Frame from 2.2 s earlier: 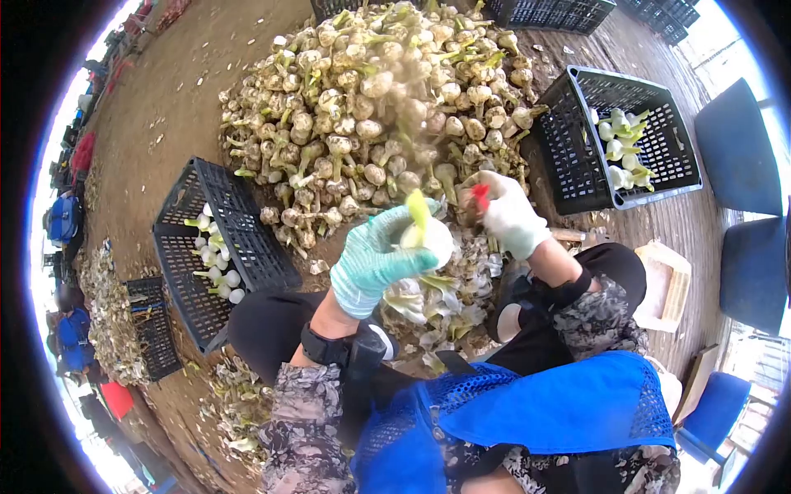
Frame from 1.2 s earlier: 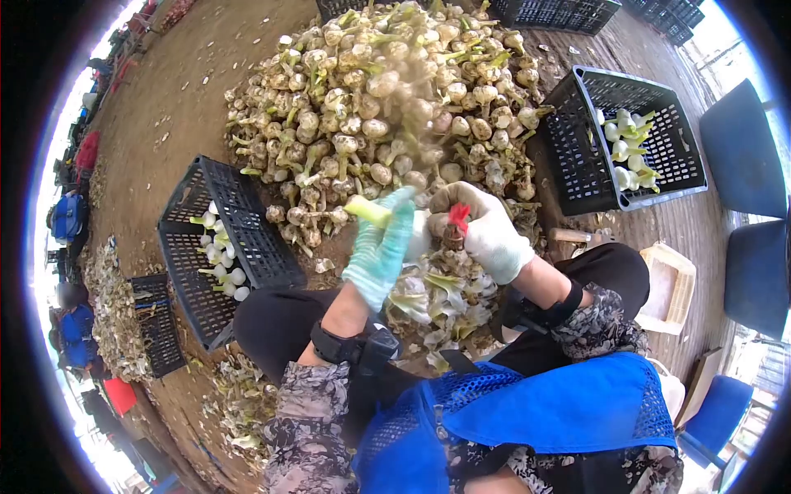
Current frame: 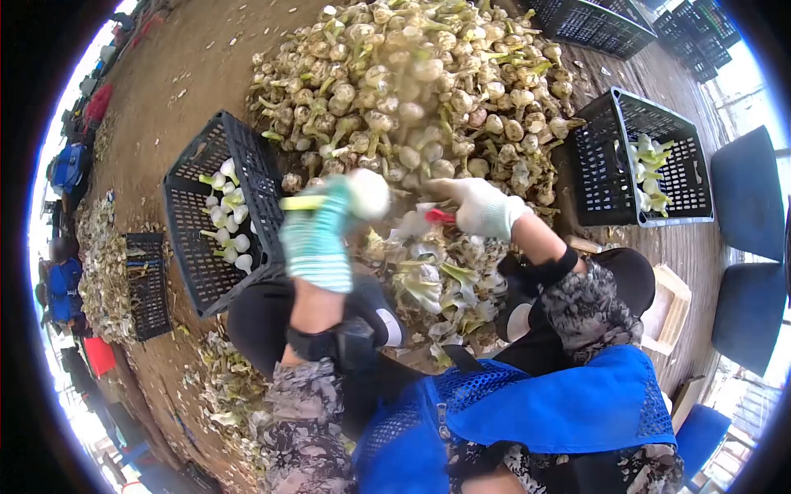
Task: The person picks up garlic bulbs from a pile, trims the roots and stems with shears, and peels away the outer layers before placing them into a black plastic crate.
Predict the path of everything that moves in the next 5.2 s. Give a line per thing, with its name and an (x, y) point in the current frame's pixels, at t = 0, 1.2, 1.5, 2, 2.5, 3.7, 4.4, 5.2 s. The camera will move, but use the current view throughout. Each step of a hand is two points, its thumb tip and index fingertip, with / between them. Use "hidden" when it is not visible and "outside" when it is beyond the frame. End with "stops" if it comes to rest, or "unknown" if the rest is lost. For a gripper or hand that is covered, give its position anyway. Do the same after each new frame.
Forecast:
small red-handled cutting tool: (439, 216) (492, 192) (498, 198) (485, 201) (511, 176) (495, 214) (495, 225) (507, 190)
garlic bulb with green stem: hidden (434, 199) (438, 194) (435, 200) (441, 192) (442, 196) (435, 211) (451, 218)
left hand: (336, 189)/(331, 180) (456, 218)/(421, 164) (467, 218)/(430, 160) (430, 177)/(454, 175) (471, 210)/(433, 155) (469, 205)/(447, 171) (459, 229)/(452, 175) (466, 226)/(453, 184)
right hand: (445, 218)/(428, 190) (457, 189)/(457, 171) (469, 186)/(469, 182) (477, 193)/(473, 171) (475, 181)/(470, 174) (489, 192)/(482, 182) (501, 218)/(491, 197) (499, 188)/(498, 188)

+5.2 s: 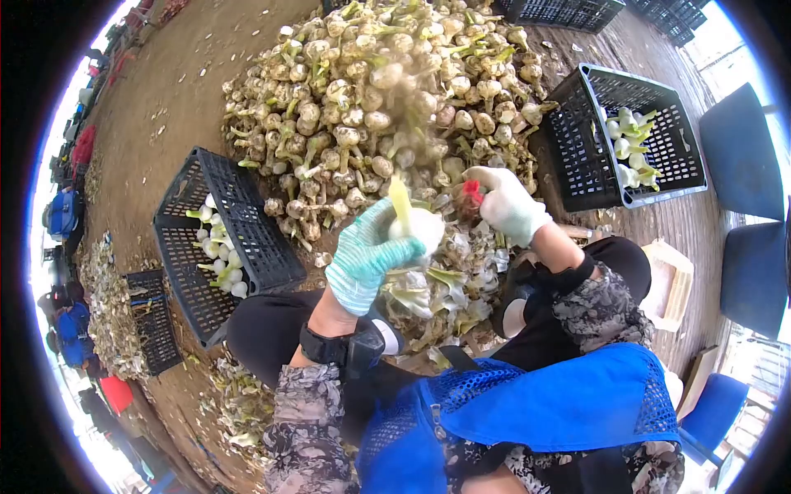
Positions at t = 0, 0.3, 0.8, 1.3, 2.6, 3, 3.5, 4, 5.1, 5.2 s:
small red-handled cutting tool: (472, 193) (447, 249) (491, 186) (453, 240) (520, 115) (478, 164) (471, 225) (496, 211) (551, 169) (526, 181)
garlic bulb with green stem: (418, 230) (412, 228) (412, 227) (403, 230) (475, 127) (617, 115) stops
garlic bulb with green stem: hidden hidden hidden hidden hidden hidden (431, 210) (442, 202) (469, 199) (457, 198)
left hand: (420, 243)/(409, 198) (421, 240)/(409, 197) (404, 237)/(421, 190) (381, 211)/(401, 194) (358, 188)/(359, 177) (378, 187)/(390, 181) (428, 199)/(426, 179) (467, 223)/(435, 164) (453, 189)/(458, 171) (468, 205)/(445, 170)
right hand: (462, 191)/(463, 192) (445, 221)/(446, 213) (443, 208)/(434, 204) (413, 234)/(409, 212) (484, 123)/(462, 110) (491, 165)/(499, 154) (465, 199)/(457, 152) (466, 189)/(465, 191) (543, 176)/(523, 198) (504, 192)/(497, 188)

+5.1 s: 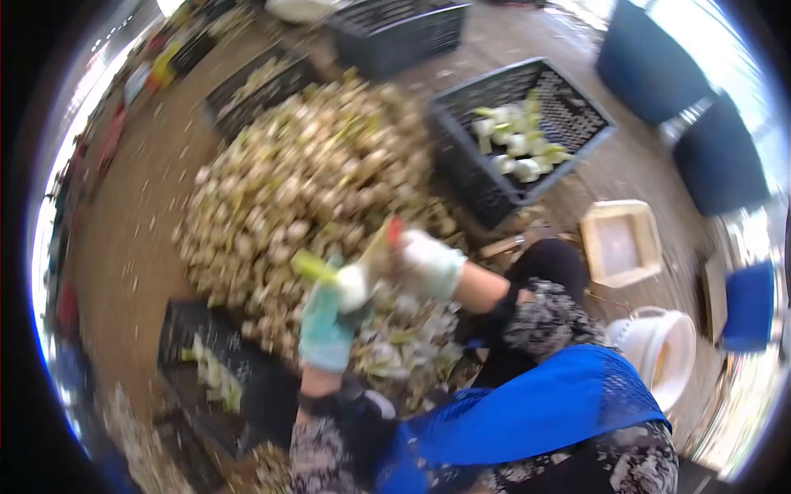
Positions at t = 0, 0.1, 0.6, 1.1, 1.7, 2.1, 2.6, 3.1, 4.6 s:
small red-handled cutting tool: (393, 235) (385, 251) (383, 302) (374, 303) (379, 254) (371, 263) (351, 338) (340, 261) (361, 299)
garlic bulb with green stem: (350, 285) (343, 288) (327, 310) (336, 307) (332, 307) (326, 313) (320, 322) (192, 364) hidden
left hand: (327, 287)/(338, 266) (348, 291)/(330, 268) (341, 322)/(313, 279) (352, 320)/(328, 282) (341, 316)/(332, 279) (310, 304)/(309, 286) (299, 304)/(313, 289) (179, 380)/(184, 347) (178, 378)/(184, 363)
right hand: (383, 247)/(384, 267) (373, 268)/(364, 268) (389, 308)/(376, 302) (356, 299)/(358, 289) (365, 282)/(351, 273) (359, 273)/(356, 269) (346, 339)/(330, 324) (342, 268)/(345, 256) (373, 296)/(365, 295)

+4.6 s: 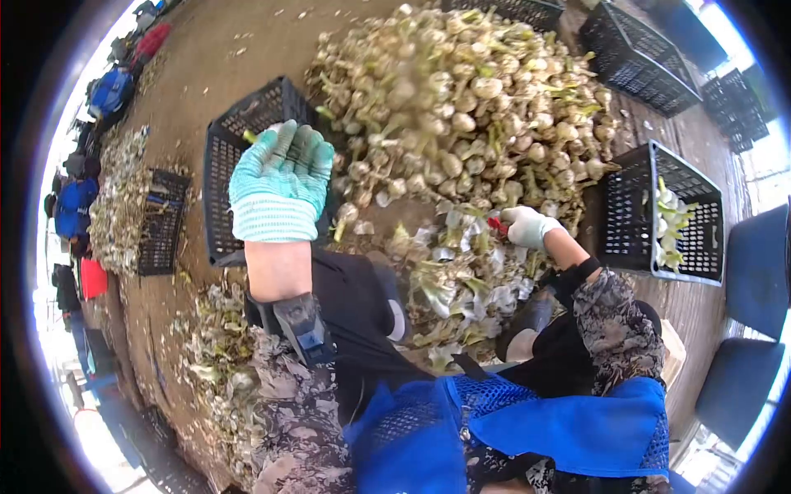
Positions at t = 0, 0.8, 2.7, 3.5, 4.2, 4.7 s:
small red-handled cutting tool: (497, 225) (391, 171) (608, 243) (563, 268) (586, 271) (570, 288)
garlic bulb with green stem: hidden hidden (539, 244) (534, 254) (535, 258) (514, 260)
left hand: (269, 133)/(292, 124) (302, 152)/(315, 144) (530, 227)/(537, 216) (536, 237)/(525, 216) (549, 270)/(531, 227) (530, 278)/(512, 231)
right hand: (514, 233)/(500, 225) (378, 179)/(373, 180) (579, 237)/(568, 228) (557, 259)/(558, 246) (588, 249)/(574, 255) (548, 275)/(552, 236)

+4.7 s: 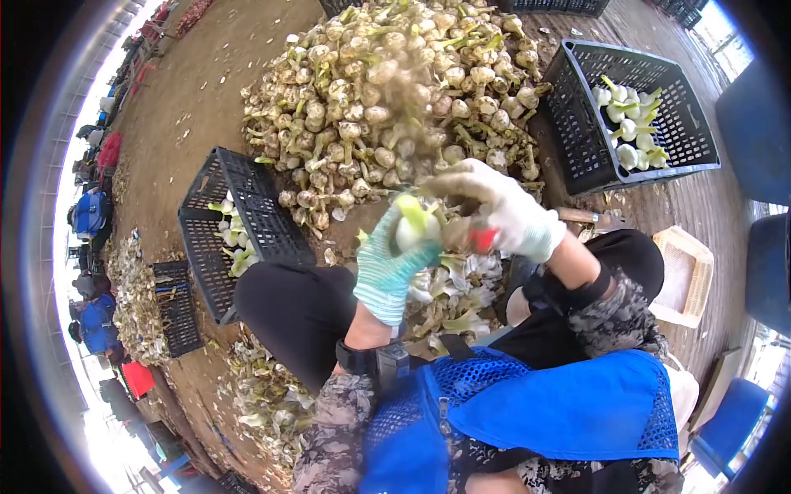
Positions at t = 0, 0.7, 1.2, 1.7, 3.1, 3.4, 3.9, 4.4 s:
small red-handled cutting tool: (482, 238) (518, 177) (512, 154) (463, 195) (488, 162) (472, 239) (505, 219) (488, 227)
garlic bulb with green stem: (417, 231) (426, 251) (392, 241) (401, 239) hidden hidden hidden hidden
garlic bulb with green stem: hidden hidden hidden hidden (499, 162) (425, 230) (457, 225) (453, 226)
left hand: (436, 243)/(411, 203) (401, 250)/(440, 210) (370, 219)/(383, 205) (377, 210)/(392, 208) (351, 208)/(375, 201) (406, 204)/(439, 203) (488, 249)/(449, 190) (422, 194)/(459, 194)
right hand: (449, 234)/(435, 192) (494, 191)/(468, 191) (475, 195)/(463, 179) (425, 230)/(419, 216) (484, 180)/(485, 183) (478, 211)/(456, 196) (476, 206)/(471, 209) (477, 218)/(472, 208)

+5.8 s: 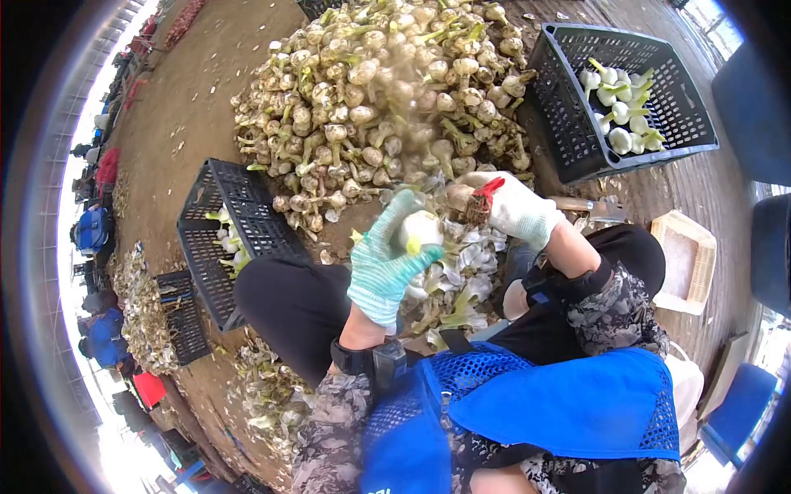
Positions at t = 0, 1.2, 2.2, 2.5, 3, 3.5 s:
small red-handled cutting tool: (486, 193) (480, 198) (461, 198) (475, 197) (458, 261) (471, 253)
garlic bulb with green stem: (420, 232) (401, 237) (411, 243) (404, 238) (410, 254) (396, 238)
left hand: (440, 250)/(414, 199) (374, 208)/(385, 199) (396, 202)/(410, 213) (378, 198)/(396, 216) (409, 213)/(421, 216) (381, 197)/(398, 203)
right hand: (455, 215)/(454, 200) (434, 216)/(435, 207) (421, 226)/(424, 224) (442, 217)/(433, 213) (445, 251)/(427, 236) (447, 248)/(436, 224)

